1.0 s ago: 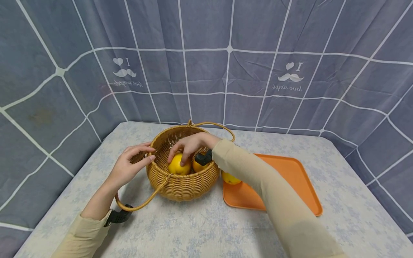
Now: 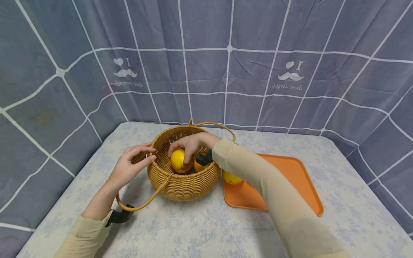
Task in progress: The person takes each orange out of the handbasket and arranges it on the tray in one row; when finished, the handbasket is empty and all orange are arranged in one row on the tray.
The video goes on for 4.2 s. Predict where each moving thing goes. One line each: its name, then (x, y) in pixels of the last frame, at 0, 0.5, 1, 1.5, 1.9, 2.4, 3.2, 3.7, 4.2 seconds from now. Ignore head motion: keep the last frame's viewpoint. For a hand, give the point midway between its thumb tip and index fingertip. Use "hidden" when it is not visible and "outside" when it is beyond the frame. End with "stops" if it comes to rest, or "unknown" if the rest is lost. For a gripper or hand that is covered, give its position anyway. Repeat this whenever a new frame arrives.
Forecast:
yellow orange: (181, 161) (177, 155) (177, 145) (191, 129) (222, 129) (263, 139) (287, 159) (286, 161) (284, 166)
right hand: (174, 162) (170, 155) (169, 146) (183, 127) (213, 124) (256, 133) (281, 156) (283, 158) (281, 163)

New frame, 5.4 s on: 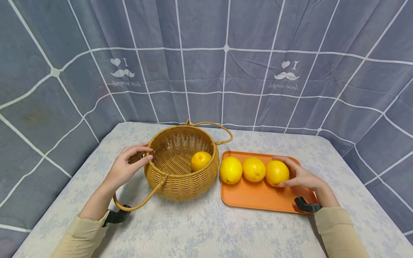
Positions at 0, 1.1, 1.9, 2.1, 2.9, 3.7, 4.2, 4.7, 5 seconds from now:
yellow orange: (201, 161) (201, 161) (201, 161) (201, 161) (201, 161) (201, 161) (197, 163) (190, 165) (186, 166)
right hand: (275, 171) (274, 153) (223, 136) (211, 135) (179, 137) (178, 150) (180, 153) (177, 154) (179, 159)

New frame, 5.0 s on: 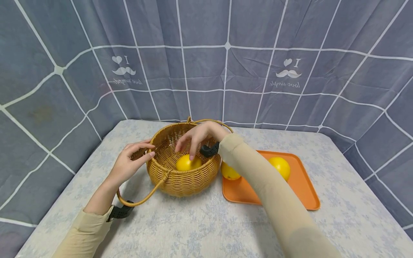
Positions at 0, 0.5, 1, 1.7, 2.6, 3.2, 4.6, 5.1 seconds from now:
yellow orange: (188, 164) (186, 165) (180, 164) (181, 163) (180, 163) (180, 163) (187, 134) (214, 129)
right hand: (181, 156) (179, 161) (171, 156) (174, 162) (174, 162) (175, 164) (183, 131) (211, 125)

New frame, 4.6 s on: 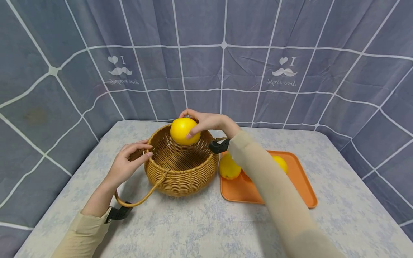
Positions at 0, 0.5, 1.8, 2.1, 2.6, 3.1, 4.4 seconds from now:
yellow orange: (185, 131) (213, 126) (286, 151) (298, 154) (300, 157) (299, 163) (299, 173)
right hand: (181, 128) (209, 122) (281, 142) (293, 144) (297, 148) (296, 153) (292, 164)

